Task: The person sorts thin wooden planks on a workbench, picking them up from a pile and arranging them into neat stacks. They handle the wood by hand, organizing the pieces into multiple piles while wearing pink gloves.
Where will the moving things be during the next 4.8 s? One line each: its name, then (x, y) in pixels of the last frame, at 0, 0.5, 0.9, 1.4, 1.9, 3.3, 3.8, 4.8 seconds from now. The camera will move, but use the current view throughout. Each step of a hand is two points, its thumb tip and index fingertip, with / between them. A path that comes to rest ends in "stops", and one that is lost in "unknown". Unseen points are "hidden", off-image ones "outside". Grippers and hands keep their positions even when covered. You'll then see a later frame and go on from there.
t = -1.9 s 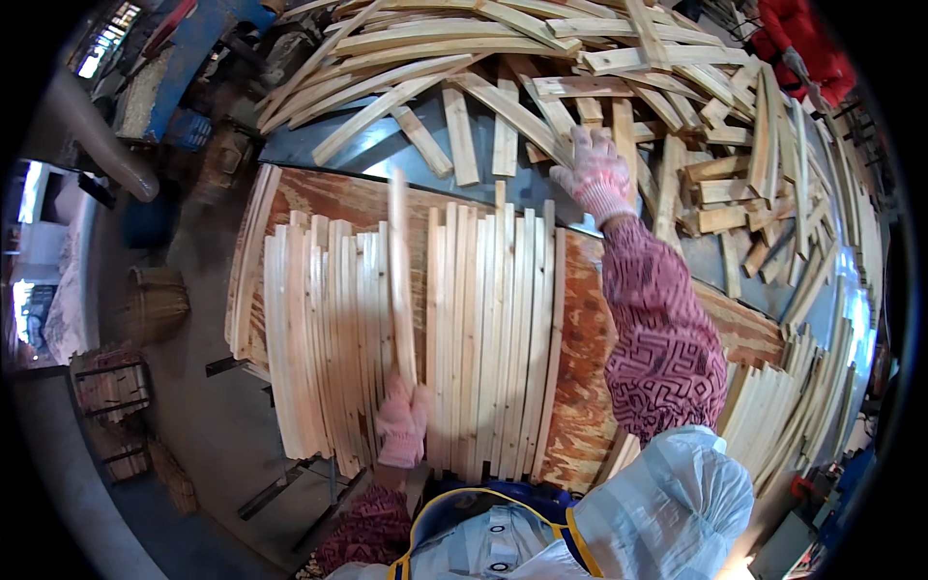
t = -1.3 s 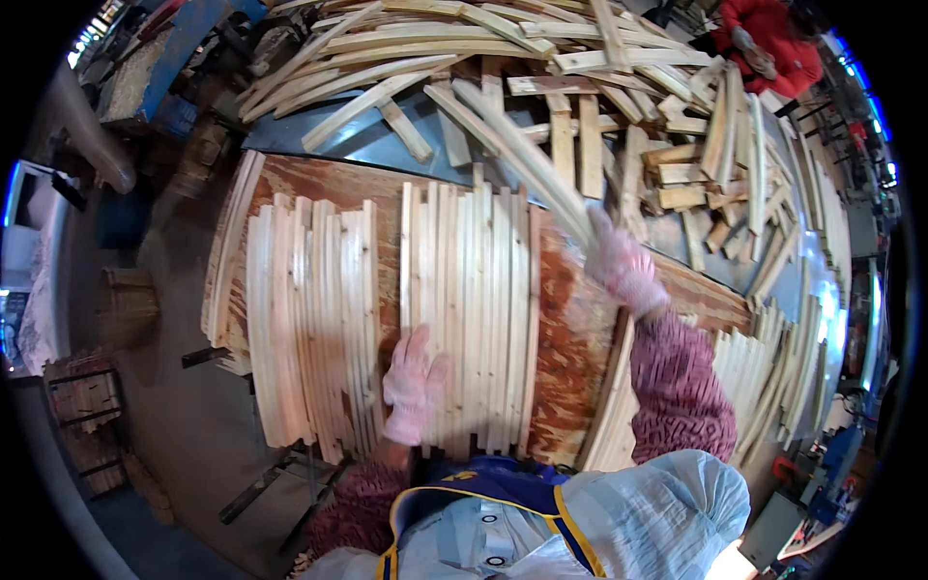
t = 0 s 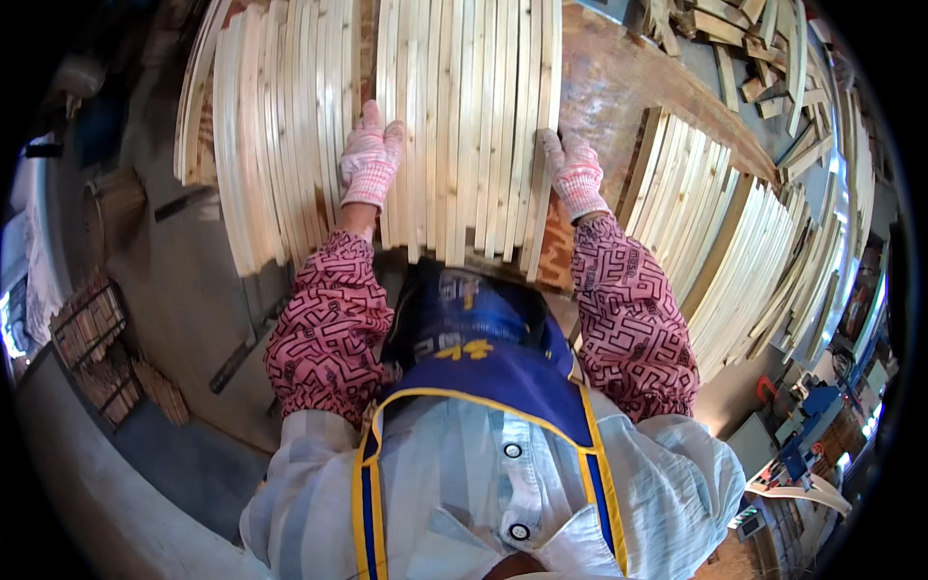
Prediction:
bundle of wooden planks: (467, 123) (476, 148) (485, 156) outside (495, 160) (572, 202) (615, 228) (618, 236)
left hand: (396, 122)/(368, 103) (425, 107)/(378, 87) (403, 113)/(410, 104) outside (396, 185)/(405, 156) (520, 236)/(511, 162) (610, 272)/(603, 205) (598, 223)/(601, 188)
right hand: (546, 135)/(561, 122) (529, 136)/(572, 110) (565, 151)/(578, 127) (771, 60)/(765, 30) (581, 255)/(590, 213) (619, 272)/(646, 283) (671, 278)/(680, 274) (630, 364)/(649, 360)

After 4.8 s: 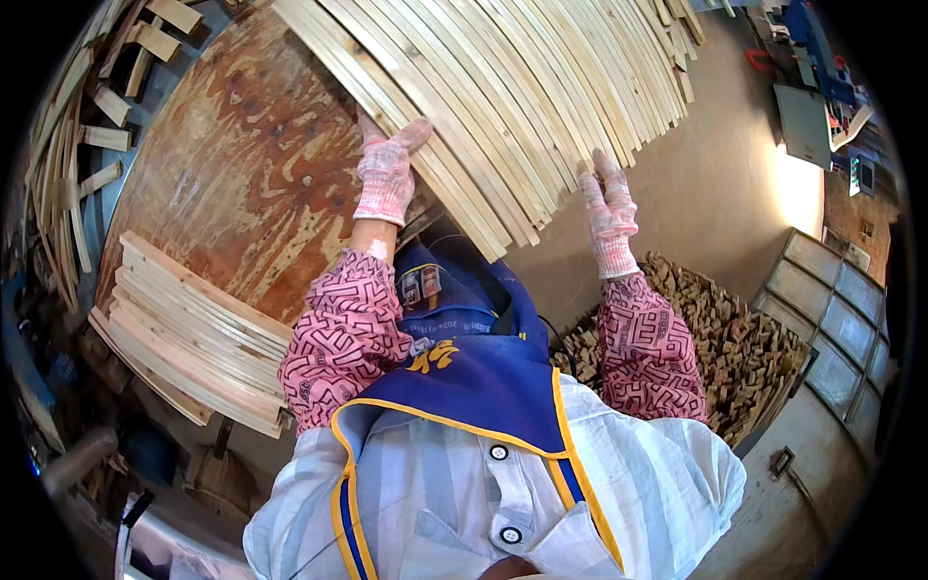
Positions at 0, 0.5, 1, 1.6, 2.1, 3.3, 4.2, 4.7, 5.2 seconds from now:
bundle of wooden planks: (442, 101) (455, 120) (419, 109) (409, 102) (396, 106) (280, 116) stops
thin pale wooden plank: hidden hidden hidden hidden hidden (62, 117) (164, 236) (200, 255) (201, 248)
tan wooden plank: hidden hidden hidden hidden hidden outside (207, 183) (239, 212) (198, 215)
left hand: (393, 124)/(366, 101) (393, 104)/(377, 107) (427, 128)/(369, 115) (442, 136)/(367, 122) (433, 136)/(371, 125) (128, 109)/(104, 133) (201, 258)/(221, 230) (288, 274)/(257, 279) (206, 209)/(219, 199)
right hand: (584, 175)/(598, 149) (545, 206)/(554, 176) (535, 201)/(543, 169) (524, 181)/(530, 149) (504, 173)/(506, 141) outside (236, 171)/(232, 214) (278, 242)/(280, 229) (245, 2)/outside

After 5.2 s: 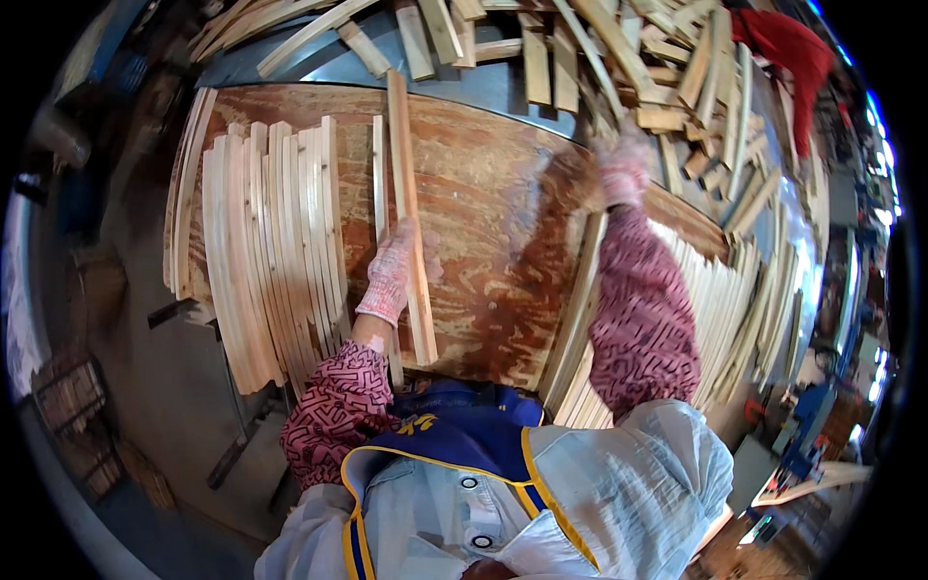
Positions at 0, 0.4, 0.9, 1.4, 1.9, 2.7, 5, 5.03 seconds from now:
tan wooden plank: (409, 217) (346, 220) (264, 251) hidden hidden hidden hidden hidden
thin pale wooden plank: (594, 58) (559, 77) (507, 220) (489, 231) (572, 202) (194, 171) (188, 191) (188, 191)
thin pale wooden plank: hidden hidden hidden hidden hidden hidden (753, 334) (742, 300)
left hand: (425, 230)/(432, 230) (364, 268)/(351, 247) (262, 295)/(225, 270) (463, 305)/(460, 283) (525, 283)/(532, 276) (195, 277)/(179, 260) (400, 256)/(373, 213) (391, 239)/(363, 197)
right hand: (593, 148)/(623, 131) (572, 151)/(569, 154) (492, 310)/(487, 307) (459, 333)/(451, 323) (537, 288)/(525, 286) (469, 188)/(466, 189) (721, 360)/(745, 363) (721, 350)/(751, 356)

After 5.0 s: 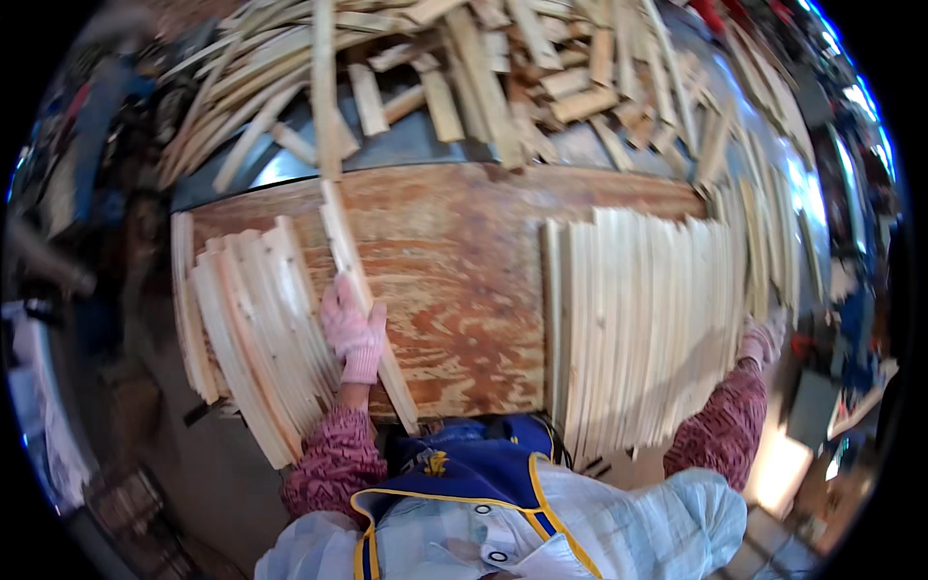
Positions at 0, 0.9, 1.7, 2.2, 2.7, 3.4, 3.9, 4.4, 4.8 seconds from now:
thin pale wooden plank: (362, 304) (371, 286) stops
long pale wooden plank: (325, 87) (309, 101) (408, 269) (405, 282) (363, 293) stops
thin pale wooden plank: hidden (394, 85) (718, 201) hidden hidden hidden hidden hidden hidden
tan wooden plank: hidden (513, 95) (513, 95) (513, 95) (506, 177) (426, 257) (278, 337) hidden hidden
tan wooden plank: hidden hidden hidden hidden hidden hidden (465, 188) (445, 246) (417, 260)
thin pale wooden plank: hidden hidden hidden hidden hidden (451, 122) (451, 122) (451, 122) (478, 112)
tan wooden plank: hidden hidden hidden hidden hidden hidden (473, 177) (457, 194) (457, 194)
left hand: (375, 306)/(339, 277) (327, 180)/(319, 187) (491, 348)/(482, 316) (427, 294)/(395, 270) (468, 252)/(445, 226) (421, 281)/(432, 280) (307, 397)/(287, 380) (357, 342)/(381, 296) (438, 348)/(416, 327)
right hand: (751, 315)/(784, 310) (397, 121)/(417, 103) (693, 292)/(718, 270) (550, 176)/(576, 134) (496, 269)/(492, 267) (457, 131)/(498, 97) (483, 270)/(514, 219) (457, 358)/(451, 342) (494, 168)/(527, 144)

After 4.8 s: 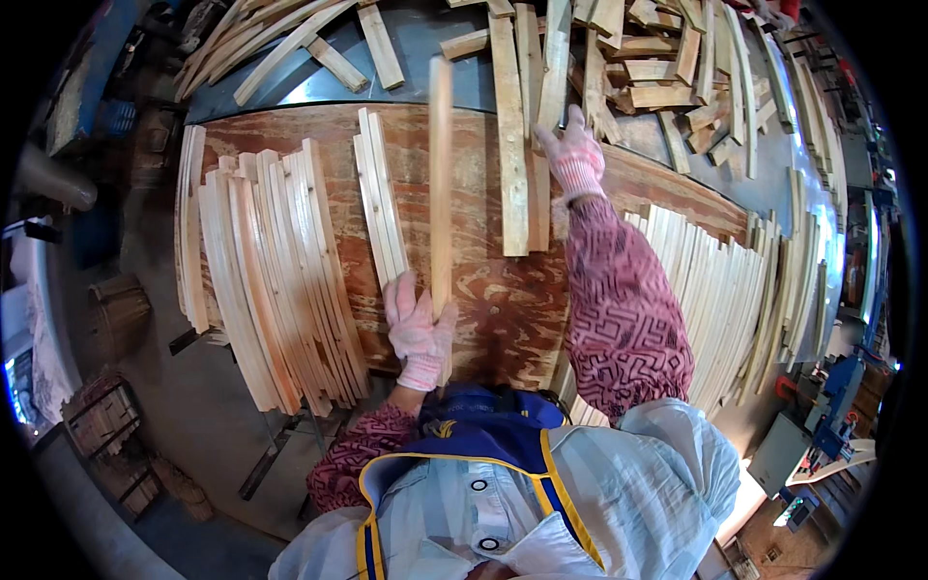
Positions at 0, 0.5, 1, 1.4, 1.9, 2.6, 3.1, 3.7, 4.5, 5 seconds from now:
tan wooden plank: (441, 210) (429, 221) (415, 234) stops
thin pale wooden plank: (554, 70) (386, 181) (326, 254) hidden hidden hidden hidden hidden hidden hidden
tan wooden plank: (536, 145) (536, 145) (532, 124) (499, 240) (322, 196) hidden hidden hidden hidden hidden
long pale wooden plank: (510, 138) (510, 138) (510, 138) (510, 138) (535, 130) (346, 234) (353, 250) hidden hidden hidden
tan wooden plank: hidden hidden hidden hidden hidden (590, 78) (600, 61) (654, 233) hidden hidden
knotty wooden plank: hidden hidden hidden (504, 33) (504, 33) (504, 33) (504, 33) (504, 33) (504, 33) (523, 33)
left hand: (447, 309)/(427, 283) (451, 256)/(447, 231) (368, 332)/(333, 307) (419, 267)/(399, 221) (340, 295)/(322, 288) (412, 281)/(369, 241) (374, 305)/(333, 273) (396, 301)/(368, 260) (432, 169)/(405, 128) (469, 46)/(466, 44)
right hand: (540, 129)/(577, 112) (446, 323)/(456, 290) (507, 190)/(535, 168) (528, 269)/(505, 280) (520, 176)/(562, 151) (393, 359)/(407, 308) (565, 108)/(594, 109) (614, 352)/(645, 326) (583, 60)/(590, 55) (630, 38)/(619, 37)

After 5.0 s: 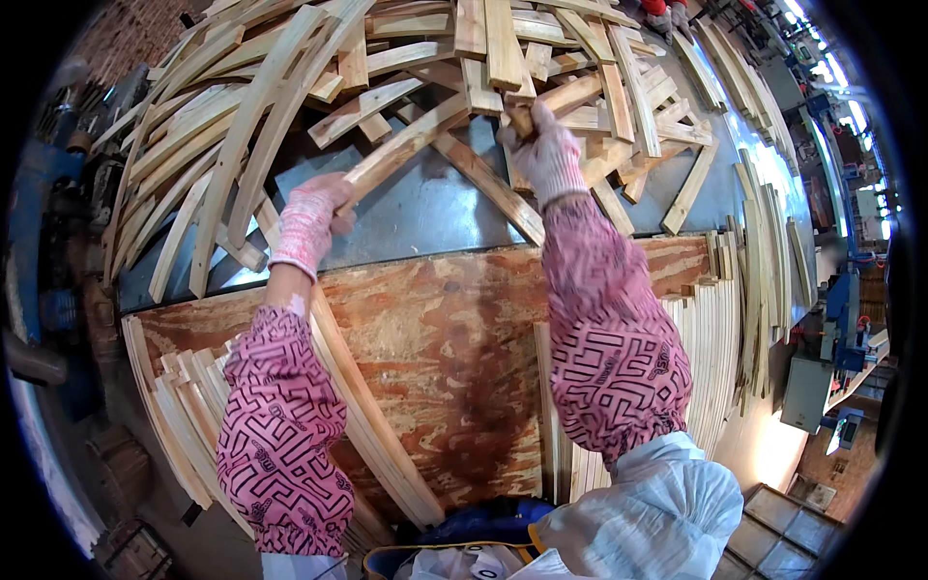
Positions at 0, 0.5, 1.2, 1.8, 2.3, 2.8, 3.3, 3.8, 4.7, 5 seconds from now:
knotty wooden plank: (406, 145) (353, 430) (350, 420) (346, 423) hidden hidden hidden hidden hidden hidden
tan wooden plank: (563, 99) (487, 290) (733, 311) hidden hidden hidden hidden hidden hidden hidden
tan wooden plank: (486, 180) (486, 180) (486, 180) (284, 244) (264, 340) (300, 419) (356, 418) (353, 399) (341, 447) hidden
long pale wooden plank: hidden hidden hidden (284, 145) (284, 145) (396, 261) (426, 367) (396, 385) stops
thin pale wooden plank: hidden hidden hidden hidden hidden hidden hidden (233, 111) (394, 361) (337, 402)
thin pale wooden plank: hidden hidden hidden hidden hidden hidden hidden hidden (399, 349) (452, 406)
left hand: (350, 185)/(348, 179) (447, 457)/(437, 429) (377, 453)/(361, 430) (317, 444)/(320, 425) (286, 348)/(298, 332) (344, 467)/(347, 451) (411, 485)/(372, 466) (421, 491)/(387, 469) (426, 452)/(408, 411) (383, 477)/(363, 445)
right hand: (532, 103)/(519, 105) (442, 430)/(450, 417) (705, 338)/(726, 319) (314, 251)/(296, 216) (292, 220)/(295, 154) (428, 308)/(441, 302) (434, 437)/(442, 394) (277, 138)/(259, 81) (474, 462)/(464, 443) (463, 426)/(485, 367)

